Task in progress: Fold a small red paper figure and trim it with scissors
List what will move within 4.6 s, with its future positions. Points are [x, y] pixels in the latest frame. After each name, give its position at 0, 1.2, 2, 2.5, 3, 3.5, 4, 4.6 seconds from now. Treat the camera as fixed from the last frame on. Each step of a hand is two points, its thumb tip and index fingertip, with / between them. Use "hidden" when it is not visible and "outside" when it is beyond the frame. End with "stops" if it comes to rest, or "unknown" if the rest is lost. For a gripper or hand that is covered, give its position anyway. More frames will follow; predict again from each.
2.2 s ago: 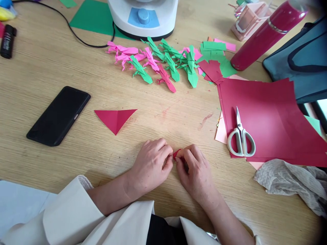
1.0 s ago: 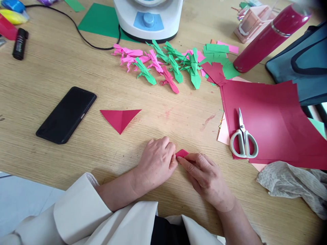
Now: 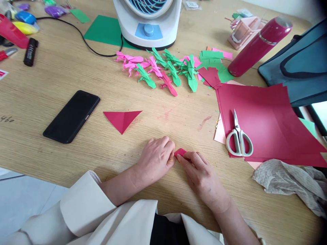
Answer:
small red folded paper figure: [179, 153] [183, 156] [185, 159] [195, 157] [200, 160] [199, 155] [193, 159] [190, 159]
left hand: [170, 152]/[171, 154] [175, 158]/[175, 157] [178, 154]/[177, 154] [191, 155]/[190, 153] [202, 155]/[197, 156] [201, 153]/[196, 155] [195, 154]/[190, 156] [198, 151]/[193, 156]
right hand: [186, 167]/[174, 158] [194, 160]/[183, 161] [188, 158]/[187, 148] [195, 161]/[194, 161] [199, 165]/[199, 166] [195, 161]/[196, 159] [200, 157]/[198, 153] [198, 158]/[200, 151]

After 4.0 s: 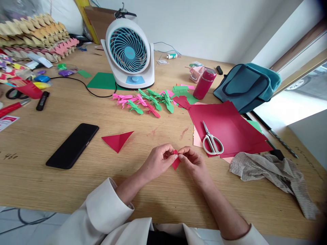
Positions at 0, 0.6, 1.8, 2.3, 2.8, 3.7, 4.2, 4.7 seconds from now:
small red folded paper figure: [176, 160] [174, 160] [180, 155] [180, 156] [181, 159] [181, 163] [181, 164] [184, 167]
left hand: [177, 156]/[174, 159] [178, 152]/[176, 158] [182, 155]/[179, 155] [182, 157]/[182, 156] [183, 160]/[182, 159] [183, 161]/[182, 163] [183, 161]/[182, 163] [186, 164]/[183, 166]
right hand: [179, 155]/[179, 155] [178, 157]/[180, 153] [181, 157]/[180, 156] [181, 157]/[182, 158] [182, 161]/[183, 161] [183, 162]/[183, 164] [183, 162]/[183, 164] [185, 157]/[185, 160]

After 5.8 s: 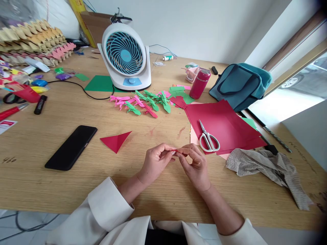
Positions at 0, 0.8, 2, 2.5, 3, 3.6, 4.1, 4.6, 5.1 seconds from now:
small red folded paper figure: [177, 152] [177, 153] [173, 154] [173, 156] [173, 156] [174, 157] [174, 160] [174, 162] [174, 163]
left hand: [175, 152]/[176, 152] [173, 154]/[178, 154] [175, 150]/[172, 154] [174, 151]/[175, 151] [174, 152]/[175, 151] [175, 153]/[175, 152] [173, 156]/[173, 157] [172, 158]/[172, 159] [172, 159]/[169, 160]
right hand: [179, 154]/[176, 154] [179, 156]/[176, 154] [172, 155]/[172, 158] [171, 157]/[173, 165] [171, 158]/[173, 164] [172, 156]/[174, 164] [172, 159]/[173, 165] [173, 161]/[176, 168] [172, 163]/[177, 169]

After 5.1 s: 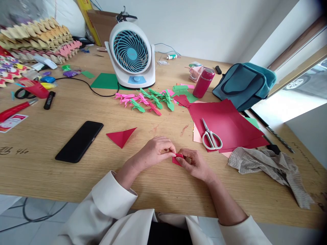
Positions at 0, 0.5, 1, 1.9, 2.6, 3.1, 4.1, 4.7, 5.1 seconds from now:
small red folded paper figure: [177, 159] [177, 159] [176, 160] [176, 155] [174, 157] [176, 153] [175, 152] [175, 148] [179, 146]
left hand: [176, 154]/[173, 156] [176, 155]/[173, 157] [174, 154]/[171, 156] [177, 151]/[174, 153] [176, 144]/[170, 154] [178, 149]/[174, 151] [179, 149]/[176, 150] [176, 143]/[172, 146] [176, 143]/[177, 141]
right hand: [176, 158]/[180, 165] [176, 159]/[178, 165] [176, 160]/[180, 166] [174, 156]/[177, 162] [173, 156]/[177, 163] [173, 154]/[176, 159] [174, 153]/[176, 160] [180, 151]/[173, 151] [179, 151]/[181, 152]

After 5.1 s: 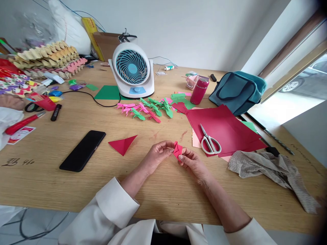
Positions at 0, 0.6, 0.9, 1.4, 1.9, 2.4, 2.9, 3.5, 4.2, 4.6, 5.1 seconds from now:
small red folded paper figure: [178, 152] [177, 149] [177, 150] [174, 154] [177, 154] [178, 155] [176, 155] [176, 156] [177, 159] [173, 154] [175, 157]
left hand: [175, 149]/[176, 147] [177, 152]/[171, 156] [176, 151]/[174, 155] [176, 151]/[174, 154] [174, 153]/[176, 156] [175, 154]/[178, 156] [174, 151]/[176, 151] [174, 155]/[178, 149] [177, 154]/[176, 154] [175, 148]/[169, 152] [178, 153]/[173, 156]
right hand: [179, 156]/[180, 157] [178, 154]/[180, 156] [177, 155]/[180, 158] [176, 155]/[177, 154] [178, 152]/[178, 153] [179, 153]/[179, 153] [180, 152]/[180, 150] [181, 152]/[182, 150] [181, 151]/[179, 154] [179, 153]/[176, 156] [177, 155]/[174, 159]

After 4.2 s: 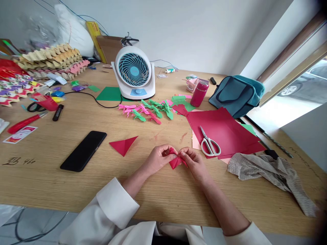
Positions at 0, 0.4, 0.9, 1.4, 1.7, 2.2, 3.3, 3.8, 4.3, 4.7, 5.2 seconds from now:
small red folded paper figure: [177, 161] [173, 155] [175, 159] [175, 160] [174, 159] [173, 159] [171, 158] [173, 156] [174, 155] [175, 155] [177, 157]
left hand: [177, 155]/[176, 155] [175, 149]/[169, 153] [178, 154]/[173, 158] [178, 156]/[173, 159] [178, 155]/[173, 158] [177, 152]/[173, 156] [173, 159]/[176, 153] [178, 163]/[180, 155] [174, 157]/[180, 153] [172, 157]/[181, 152] [172, 158]/[178, 156]
right hand: [181, 153]/[179, 155] [179, 155]/[176, 157] [177, 156]/[174, 160] [182, 151]/[182, 159] [186, 149]/[184, 154] [181, 159]/[174, 156] [180, 160]/[177, 160] [180, 158]/[179, 160] stops

